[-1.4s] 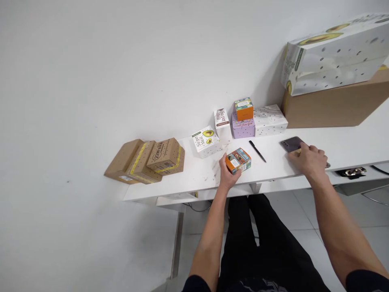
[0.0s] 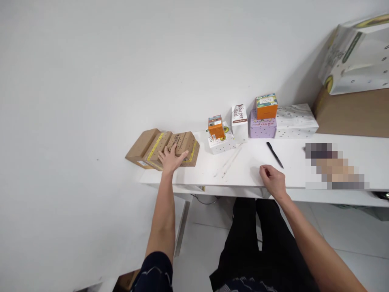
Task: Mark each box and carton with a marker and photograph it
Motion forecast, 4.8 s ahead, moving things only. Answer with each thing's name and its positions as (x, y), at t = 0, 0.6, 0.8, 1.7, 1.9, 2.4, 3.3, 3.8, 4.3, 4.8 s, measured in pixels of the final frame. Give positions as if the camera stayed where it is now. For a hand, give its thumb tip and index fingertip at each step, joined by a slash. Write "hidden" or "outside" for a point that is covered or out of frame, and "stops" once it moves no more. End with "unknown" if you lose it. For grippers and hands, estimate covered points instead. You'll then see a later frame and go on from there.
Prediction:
black marker: (275, 154) (275, 154) (275, 154) (275, 154) (275, 154) (275, 154) (276, 156) (291, 141) (270, 123) (265, 124)
small cardboard box with yellow tape: (184, 149) (219, 164) (238, 164) (242, 160) (241, 156) (242, 159) (243, 165) (246, 156) stops
left hand: (187, 152)/(175, 145) (194, 169)/(201, 167) (215, 166)/(221, 163) (215, 151)/(218, 152) (214, 149)/(222, 149) unknown
right hand: (261, 169)/(260, 170) (260, 168)/(256, 166) (262, 168)/(257, 164) (270, 172)/(276, 165) (270, 171)/(272, 162) (275, 158)/(274, 160) (273, 158)/(274, 162) (285, 144)/(284, 147) (255, 121)/(256, 125) (253, 126)/(251, 132)

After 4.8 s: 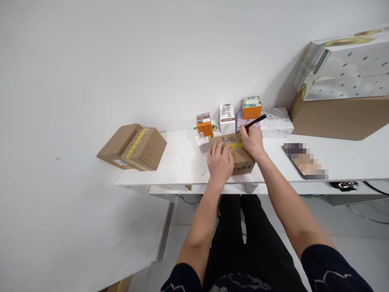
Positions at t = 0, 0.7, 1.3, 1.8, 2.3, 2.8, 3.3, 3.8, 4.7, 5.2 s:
smartphone: (305, 161) (305, 161) (305, 161) (303, 160) (287, 150) (242, 142) stops
black marker: (255, 122) (274, 122) (257, 153) stops
left hand: (230, 152)/(231, 145) (229, 151)/(229, 145) (228, 151)/(228, 145) (228, 152)/(229, 145) (228, 151)/(229, 144) (228, 154)/(226, 142) stops
right hand: (241, 125)/(239, 130) (263, 120)/(256, 124) (261, 153)/(266, 153) (289, 158)/(299, 155) (298, 142)/(267, 139) (248, 134)/(231, 137) (247, 135)/(230, 137) (247, 135)/(230, 136) (247, 135)/(231, 137) (246, 135)/(230, 134)

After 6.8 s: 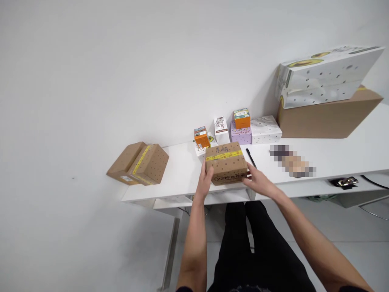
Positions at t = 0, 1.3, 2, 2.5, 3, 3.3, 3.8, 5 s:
black marker: (251, 158) (251, 158) (251, 158) (251, 158) (251, 158) (251, 158) (251, 151) (253, 136)
small cardboard box with yellow tape: (226, 163) (182, 144) stops
long cardboard box with narrow yellow tape: (149, 163) (149, 163) (166, 180) (225, 171) (226, 164) (225, 163) (227, 164) (232, 162)
left hand: (210, 168)/(206, 159) (181, 154)/(169, 146) (163, 194)/(147, 187) (214, 186)/(208, 168) (215, 194)/(200, 179) (206, 179)/(198, 170) (207, 176)/(209, 173) (237, 166)/(232, 158)
right hand: (243, 179)/(239, 164) (209, 165)/(208, 159) (214, 169)/(213, 166) (257, 163)/(247, 165) (254, 177)/(247, 167) (254, 160)/(256, 157) (252, 158)/(255, 162) (239, 135)/(239, 137)

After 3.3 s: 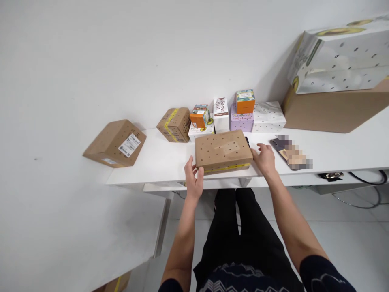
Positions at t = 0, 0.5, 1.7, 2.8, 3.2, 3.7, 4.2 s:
black marker: (249, 144) (253, 140) (264, 122) (250, 127) (250, 127) (292, 125) hidden
long cardboard box with narrow yellow tape: (223, 152) (225, 152) (231, 152) (227, 151) (227, 152) (231, 151) (232, 150)
left hand: (201, 168)/(191, 157) (202, 164)/(204, 160) (237, 156)/(231, 146) stops
right hand: (252, 150)/(255, 146) (253, 148)/(254, 152) (244, 121)/(244, 122) (236, 133)/(235, 136) (235, 132)/(236, 136) (274, 117)/(270, 123) (260, 150)/(265, 150)

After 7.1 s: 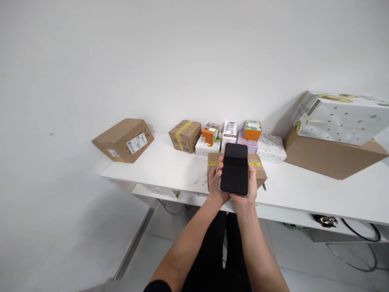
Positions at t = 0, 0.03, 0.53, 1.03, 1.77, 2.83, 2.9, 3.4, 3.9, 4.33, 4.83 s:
smartphone: (235, 169) (235, 169) (235, 169) (247, 169) (291, 186) stops
long cardboard box with narrow yellow tape: hidden hidden hidden (231, 171) (235, 171) (128, 147) (133, 143) (164, 132) stops
large cardboard box with wide yellow tape and labels: (124, 140) (124, 140) (124, 140) (124, 140) (124, 140) (124, 140) (124, 140) (124, 140) (124, 137) (123, 141) (171, 177)
right hand: (245, 162)/(230, 153) (245, 162)/(229, 153) (246, 161)/(229, 152) (256, 162)/(237, 155) (283, 185)/(288, 179) (236, 178)/(233, 180) (236, 179)/(233, 182) (233, 185)/(232, 187) (232, 185)/(233, 188) (234, 183)/(231, 187) (240, 181)/(235, 182)

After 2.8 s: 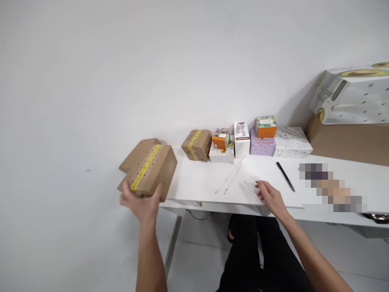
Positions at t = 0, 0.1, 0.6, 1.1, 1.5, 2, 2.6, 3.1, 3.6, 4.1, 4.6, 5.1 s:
long cardboard box with narrow yellow tape: (150, 171) (153, 165) (177, 146) stops
large cardboard box with wide yellow tape and labels: (137, 152) (137, 152) (137, 152) (142, 156) (147, 162) (205, 196) (271, 183) (264, 177) (268, 179) (258, 175) (258, 174) (258, 172)
left hand: (164, 185)/(128, 181) (166, 178)/(133, 175) (179, 155)/(161, 149) (146, 165)/(135, 159) (145, 171)/(131, 169) (187, 218)/(176, 200) (239, 208)/(226, 186) (230, 194)/(228, 185) (228, 191)/(228, 188) (228, 183)/(226, 177) (227, 185)/(216, 171) (249, 187)/(249, 180)
right hand: (259, 183)/(255, 184) (259, 184)/(255, 186) (256, 190)/(255, 191) (255, 190)/(256, 191) (257, 188)/(255, 192) (263, 186)/(258, 186) (297, 203)/(295, 189) (301, 194)/(292, 183) (303, 198)/(304, 178) (287, 193)/(285, 183) (298, 184)/(297, 175) (293, 181)/(294, 183)

